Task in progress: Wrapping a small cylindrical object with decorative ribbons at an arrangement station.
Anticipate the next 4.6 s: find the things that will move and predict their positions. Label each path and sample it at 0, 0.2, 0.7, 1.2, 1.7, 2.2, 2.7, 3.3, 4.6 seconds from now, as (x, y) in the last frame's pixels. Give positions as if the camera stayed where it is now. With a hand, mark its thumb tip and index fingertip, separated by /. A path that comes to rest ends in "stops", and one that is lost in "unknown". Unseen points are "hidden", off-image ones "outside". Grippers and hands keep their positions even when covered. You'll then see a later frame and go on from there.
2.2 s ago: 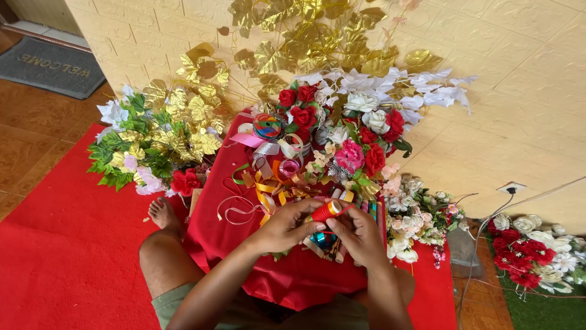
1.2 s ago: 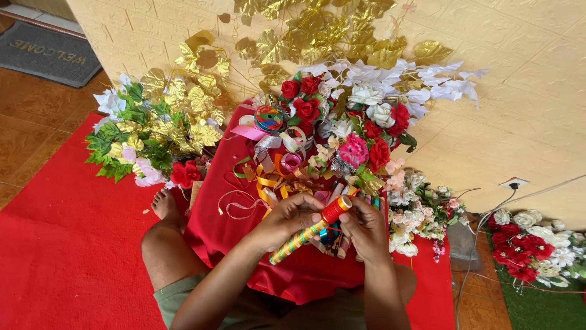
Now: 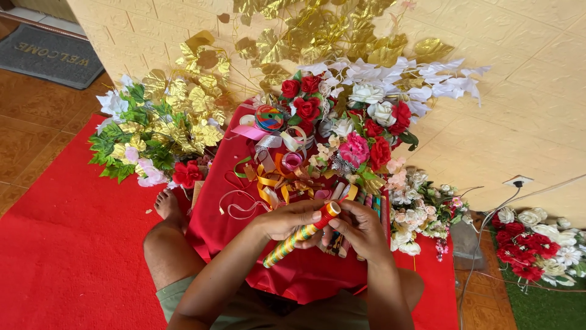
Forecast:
yellow-green patterned tube: (303, 234) (302, 230) (303, 223) (305, 216) (309, 213) (309, 212) (308, 214) (310, 221) (303, 222)
thin red ribbon: (326, 215) (324, 203) (322, 204) (318, 203) (321, 200) (321, 200) (321, 200) (321, 207) (319, 207)
left hand: (323, 211)/(344, 212) (325, 209)/(340, 203) (321, 211)/(332, 198) (329, 211)/(323, 199) (327, 206)/(332, 188) (329, 205)/(327, 187) (329, 206)/(329, 186) (324, 214)/(329, 177) (324, 215)/(328, 192)
right hand: (317, 222)/(315, 209) (328, 209)/(326, 197) (337, 207)/(332, 203) (335, 210)/(333, 201) (338, 205)/(332, 202) (338, 206)/(333, 198) (338, 207)/(333, 199) (332, 214)/(331, 203) (338, 215)/(334, 208)

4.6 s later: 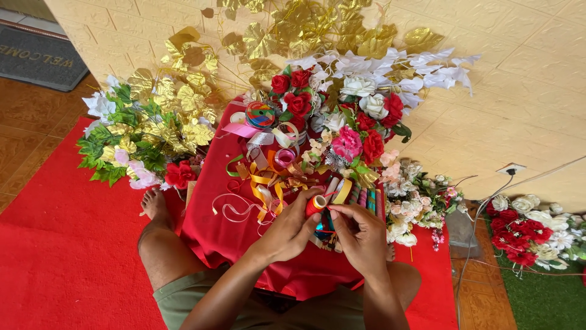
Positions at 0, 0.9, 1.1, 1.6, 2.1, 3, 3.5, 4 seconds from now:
yellow-green patterned tube: (299, 223) (302, 221) (301, 221) (303, 222) (304, 205) (277, 198) (300, 199) (300, 186)
thin red ribbon: (314, 206) (316, 206) (315, 208) (316, 209) (319, 181) (325, 188) (333, 205) (321, 182)
left hand: (319, 215)/(323, 191) (320, 214)/(328, 190) (325, 218)/(322, 196) (327, 219)/(329, 187) (326, 184)/(321, 175) (308, 190)/(320, 178) (332, 213)/(341, 193) (330, 188)/(337, 167)
right hand: (334, 214)/(329, 207) (334, 215)/(331, 206) (333, 215)/(330, 205) (333, 212)/(330, 205) (334, 184)/(328, 184) (344, 187)/(337, 183) (338, 174)/(335, 173) (335, 173)/(328, 176)

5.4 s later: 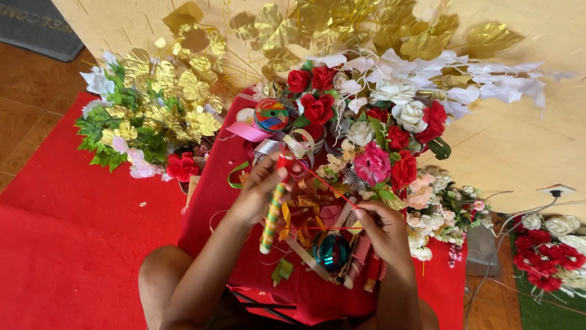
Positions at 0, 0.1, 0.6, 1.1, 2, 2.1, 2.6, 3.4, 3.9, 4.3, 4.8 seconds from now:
yellow-green patterned tube: (276, 204) (267, 195) (189, 171) (271, 213) (303, 243) (302, 245) (294, 237) (274, 212) (282, 218) (300, 203) (278, 190)
thin red ribbon: (287, 167) (274, 161) (153, 140) (280, 180) (324, 212) (326, 210) (319, 219) (313, 211) (320, 223) (338, 212) (319, 192)
left hand: (284, 170)/(294, 156) (273, 168)/(281, 149) (154, 143)/(148, 126) (282, 190)/(289, 176) (329, 221)/(337, 211) (328, 220)/(337, 208) (320, 229)/(332, 213) (318, 226)/(326, 189) (313, 245)/(326, 197) (310, 215)/(321, 205) (295, 197)/(302, 187)
right hand: (357, 211)/(352, 207) (370, 214)/(364, 212) (425, 221)/(418, 218) (367, 219)/(380, 189) (341, 227)/(337, 210) (342, 225)/(340, 208) (359, 212)/(355, 208) (322, 225)/(324, 200) (321, 227)/(321, 216) (336, 223)/(348, 191) (380, 211)/(381, 204)

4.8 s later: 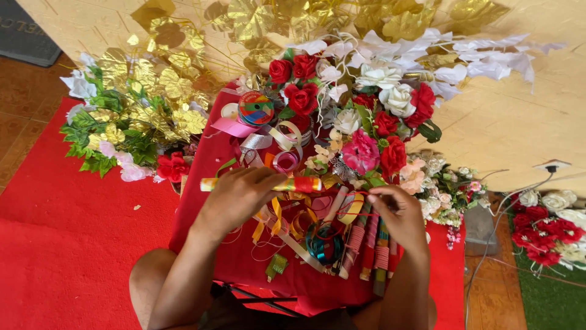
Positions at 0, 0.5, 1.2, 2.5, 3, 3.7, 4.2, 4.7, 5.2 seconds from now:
yellow-green patterned tube: (262, 184) (283, 203) (250, 188) (254, 173) (285, 195) (271, 175) (279, 186) (290, 188) (294, 195)
thin red ribbon: (305, 184) (325, 209) (345, 192) (424, 202) (323, 235) stops
left hand: (280, 191)/(286, 180) (299, 212)/(307, 202) (269, 196)/(276, 184) (261, 182)/(265, 164) (287, 204)/(297, 188) (272, 169)/(281, 162) (290, 178)/(296, 170) (301, 183)/(301, 172) (309, 199)/(310, 189)
right hand: (369, 199)/(369, 192) (344, 209)/(357, 170) (439, 182)/(437, 185) (461, 191)/(450, 176) (325, 211)/(321, 194) (313, 199)/(311, 196) (310, 194)/(308, 184) (317, 209)/(315, 190) (321, 217)/(315, 201)

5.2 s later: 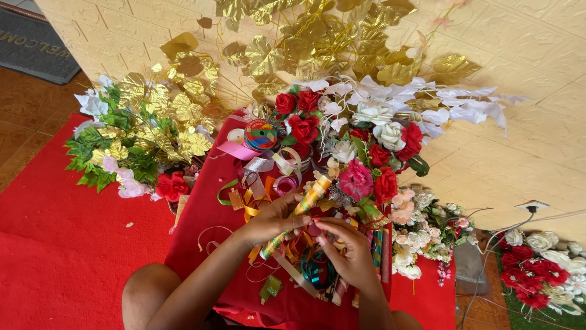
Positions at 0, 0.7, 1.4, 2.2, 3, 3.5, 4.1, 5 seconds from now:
yellow-green patterned tube: (295, 217) (298, 221) (298, 223) (296, 220) (300, 222) (304, 230) stops
thin red ribbon: (320, 257) (320, 257) (320, 257) (320, 257) (321, 240) (322, 242) (327, 236) (331, 230)
left hand: (309, 221)/(309, 212) (312, 228)/(316, 214) (312, 230)/(316, 214) (309, 227)/(311, 216) (312, 230)/(313, 209) (318, 236)/(319, 222) (314, 240)/(318, 229) (314, 237)/(320, 230)
right hand: (319, 239)/(314, 223) (325, 235)/(328, 219) (321, 237)/(317, 233) (317, 227)/(316, 216) (331, 232)/(336, 223) (324, 226)/(327, 222) (342, 221)/(349, 218) (352, 219)/(360, 216)

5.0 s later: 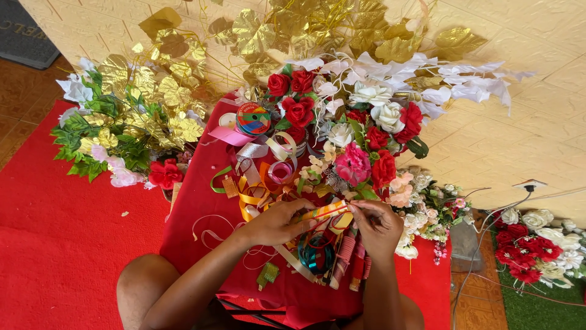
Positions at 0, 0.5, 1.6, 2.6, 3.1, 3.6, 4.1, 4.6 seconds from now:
yellow-green patterned tube: (302, 219) (302, 219) (300, 217) (291, 216) (289, 224) (289, 225) (292, 231) (293, 237)
thin red ribbon: (330, 216) (330, 216) (327, 215) (322, 223) (308, 235) (307, 232) (309, 237) (311, 244)
left hand: (312, 224)/(318, 216) (310, 221)/(319, 214) (309, 219)/(318, 211) (300, 222)/(306, 212) (301, 230)/(305, 221) (299, 230)/(304, 220) (303, 234)/(310, 225) (302, 243)/(309, 230)
right hand: (351, 204)/(359, 201) (354, 205)/(364, 202) (351, 207)/(360, 203) (341, 206)/(345, 198) (302, 232)/(302, 226) (310, 230)/(309, 227) (314, 236)/(313, 235) (320, 243)/(320, 243)

